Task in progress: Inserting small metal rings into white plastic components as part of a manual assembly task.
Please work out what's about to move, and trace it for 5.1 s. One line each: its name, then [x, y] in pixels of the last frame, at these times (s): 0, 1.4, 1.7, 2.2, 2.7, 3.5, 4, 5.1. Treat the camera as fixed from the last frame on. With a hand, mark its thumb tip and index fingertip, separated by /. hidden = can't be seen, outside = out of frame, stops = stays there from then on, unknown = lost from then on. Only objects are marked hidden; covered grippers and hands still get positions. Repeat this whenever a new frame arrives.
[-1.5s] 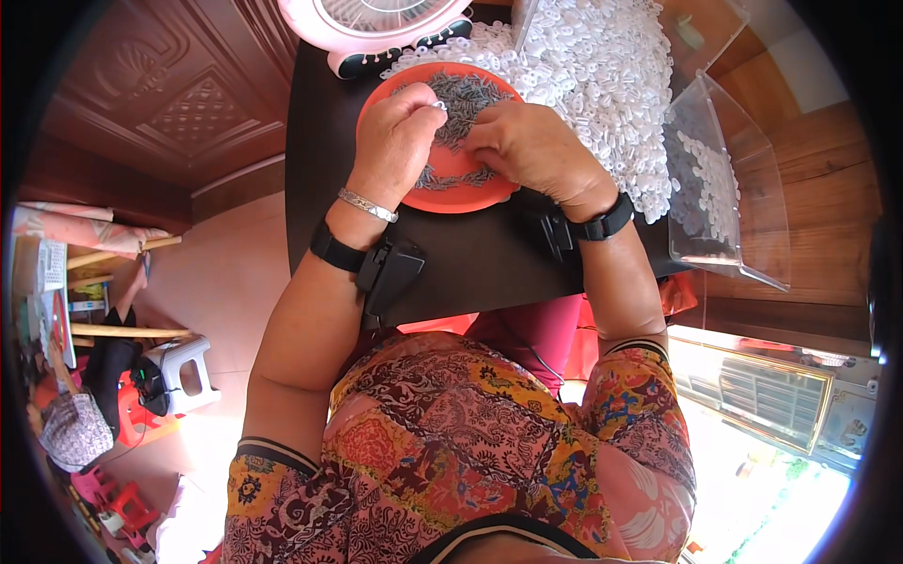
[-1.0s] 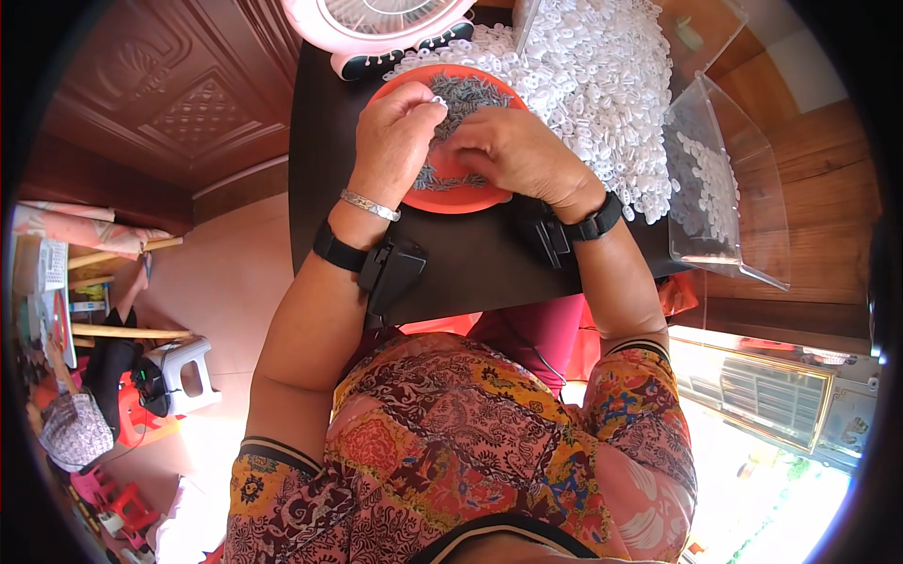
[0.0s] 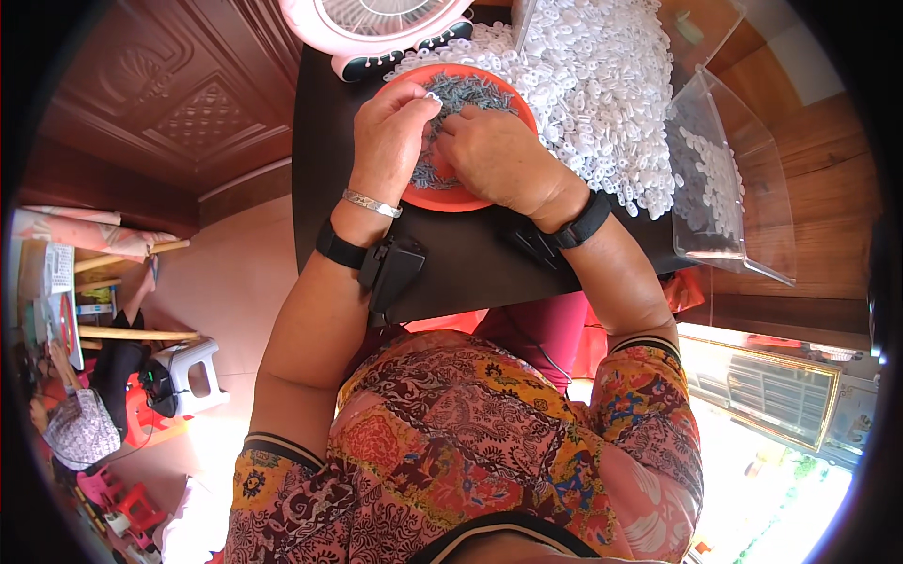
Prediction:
small white plastic insert: [432, 97] [447, 107] [453, 105] [460, 111] [459, 115] [453, 111] [457, 112] [444, 102]
left hand: [434, 100]/[434, 107] [442, 106]/[448, 118] [451, 108]/[454, 121] [459, 112]/[459, 125] [463, 122]/[464, 135] [451, 111]/[452, 124] [455, 114]/[455, 129] [436, 100]/[448, 114]
right hand: [455, 158]/[459, 155] [474, 126]/[470, 119] [478, 103]/[467, 98] [476, 97]/[471, 108] [470, 107]/[466, 117] [549, 94]/[549, 89] [544, 95]/[546, 87] [470, 125]/[454, 108]

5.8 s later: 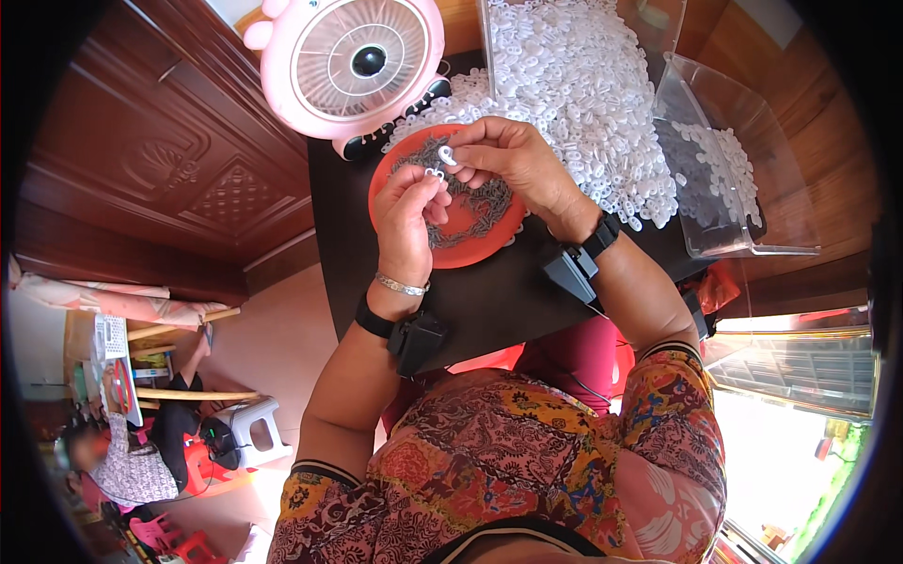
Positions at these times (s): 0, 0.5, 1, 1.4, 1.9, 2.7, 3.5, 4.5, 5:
white oval two-hole plastic shell: [447, 155] [444, 159] [441, 168] [440, 168] [439, 174] [441, 183] [440, 188] hidden hidden
right hand: [458, 152]/[452, 147] [457, 159]/[450, 152] [453, 180]/[443, 162] [444, 193]/[440, 166] [445, 197]/[439, 165] [434, 199]/[429, 176] [435, 204]/[432, 183] [623, 63]/[623, 55] [550, 153]/[552, 140]

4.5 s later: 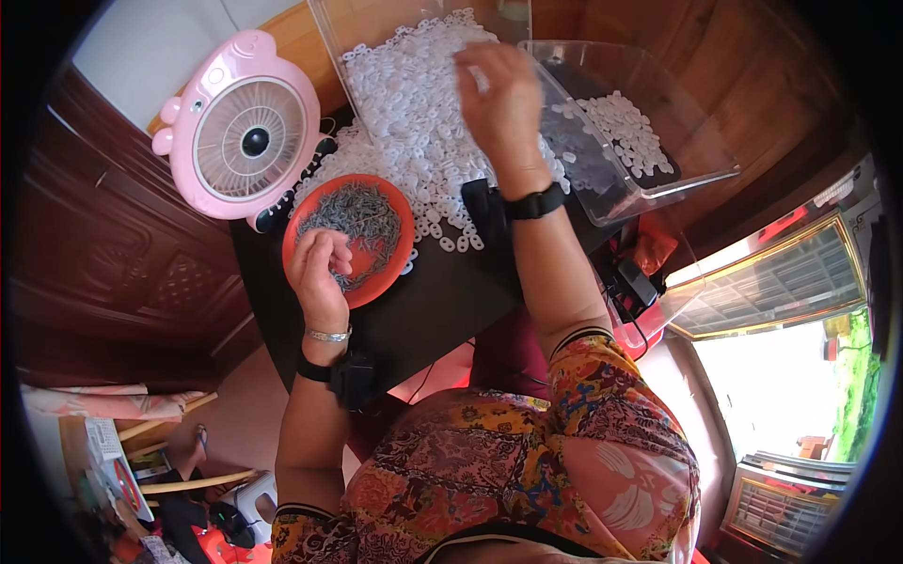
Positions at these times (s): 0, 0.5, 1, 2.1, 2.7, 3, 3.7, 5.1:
small white plastic insert: hidden hidden hidden hidden [356, 232] [352, 230] [323, 228] [333, 225]
right hand: [466, 70]/[463, 62] [436, 175]/[437, 162] [438, 146]/[437, 141] [407, 154]/[403, 156] [351, 228]/[345, 228] [341, 218]/[334, 211] [362, 238]/[361, 235] [336, 209]/[335, 213]

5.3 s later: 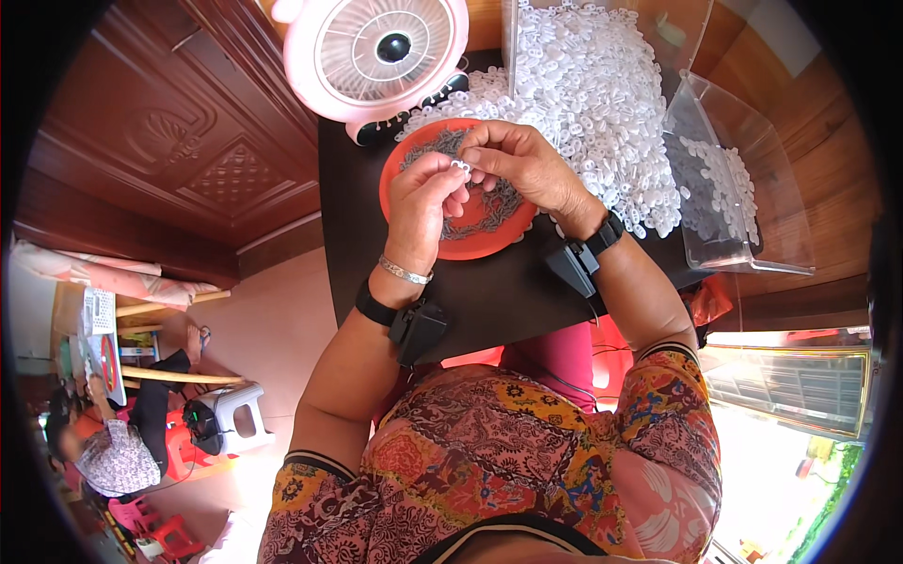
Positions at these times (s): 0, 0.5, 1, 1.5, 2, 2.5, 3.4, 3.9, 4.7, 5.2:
white oval two-hole plastic shell: hidden hidden hidden hidden hidden hidden [510, 159] [472, 167] [476, 155] [475, 156]
right hand: [469, 156]/[464, 159] [477, 164]/[476, 166] [480, 169]/[479, 170] [477, 170]/[482, 169] [536, 125]/[537, 128] [558, 195]/[564, 185] [516, 161]/[506, 149] [480, 177]/[462, 161] [489, 157]/[480, 145] [487, 159]/[477, 147]

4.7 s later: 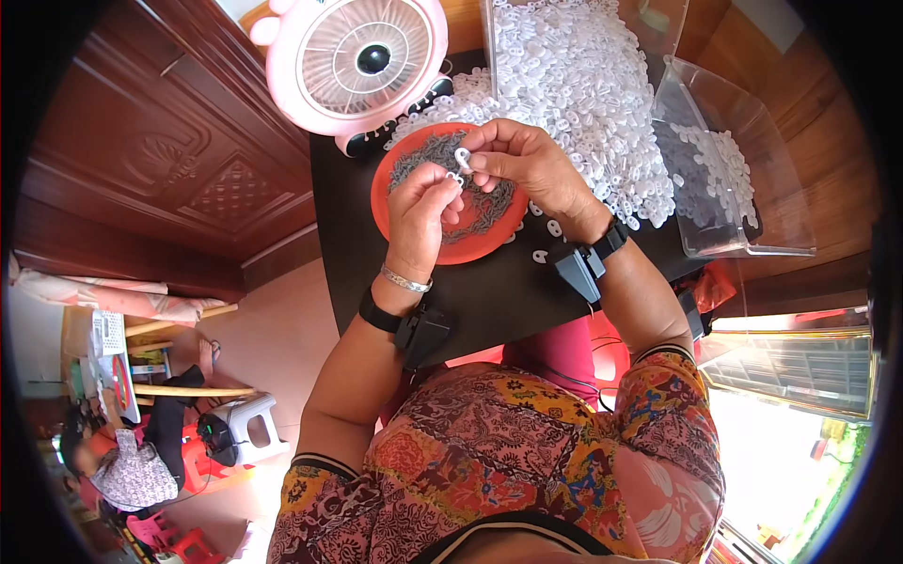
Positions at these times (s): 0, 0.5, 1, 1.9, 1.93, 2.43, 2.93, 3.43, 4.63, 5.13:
white oval two-hole plastic shell: [463, 159] [462, 160] [454, 170] [456, 181] [458, 182] [459, 184] [455, 192] [455, 181] [453, 186] hidden
right hand: [475, 160]/[466, 149] [474, 162]/[463, 151] [464, 185]/[455, 167] [456, 198]/[452, 167] [456, 199]/[452, 167] [455, 202]/[451, 180] [453, 208]/[447, 191] [449, 205]/[449, 170] [446, 209]/[447, 180] [628, 82]/[648, 62]

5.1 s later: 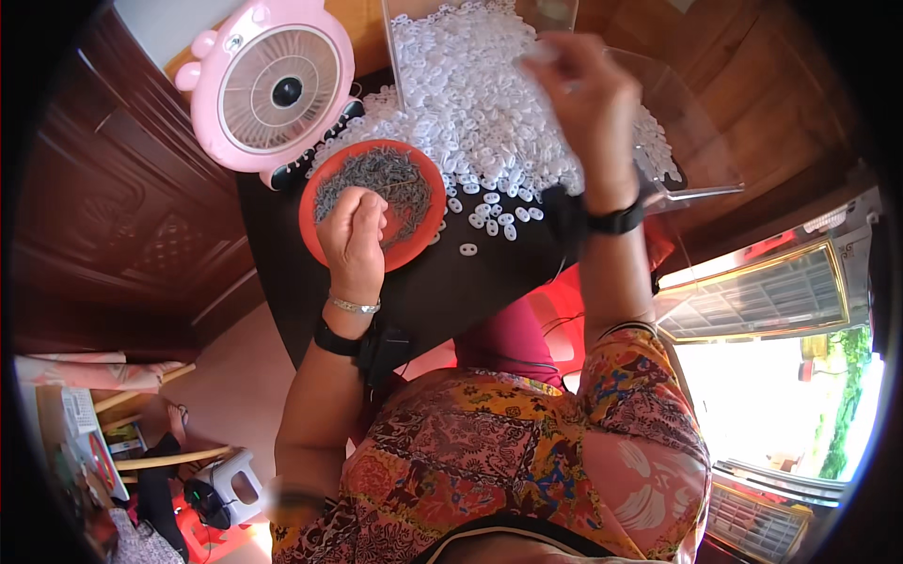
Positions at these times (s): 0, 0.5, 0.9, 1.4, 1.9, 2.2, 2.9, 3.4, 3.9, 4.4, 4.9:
small white plastic insert: hidden hidden hidden [484, 194] [441, 186] [415, 181] [354, 173] [370, 176] [379, 181] [385, 182] [386, 186]
left hand: [373, 192]/[383, 207] [389, 186]/[395, 201] [391, 189]/[398, 203] [394, 186]/[398, 202] [397, 187]/[401, 199] [400, 187]/[403, 196] [351, 178]/[360, 187] [360, 182]/[372, 193] [372, 184]/[381, 198] [376, 184]/[384, 200] [383, 191]/[390, 204]
right hand: [529, 69]/[546, 47] [540, 179]/[541, 171] [504, 203]/[510, 197] [491, 194]/[488, 185] [471, 187]/[467, 182] [413, 188]/[403, 184] [400, 211]/[398, 209] [397, 197]/[396, 189] [388, 162]/[382, 165] [386, 167]/[386, 175] [387, 180]/[390, 187]

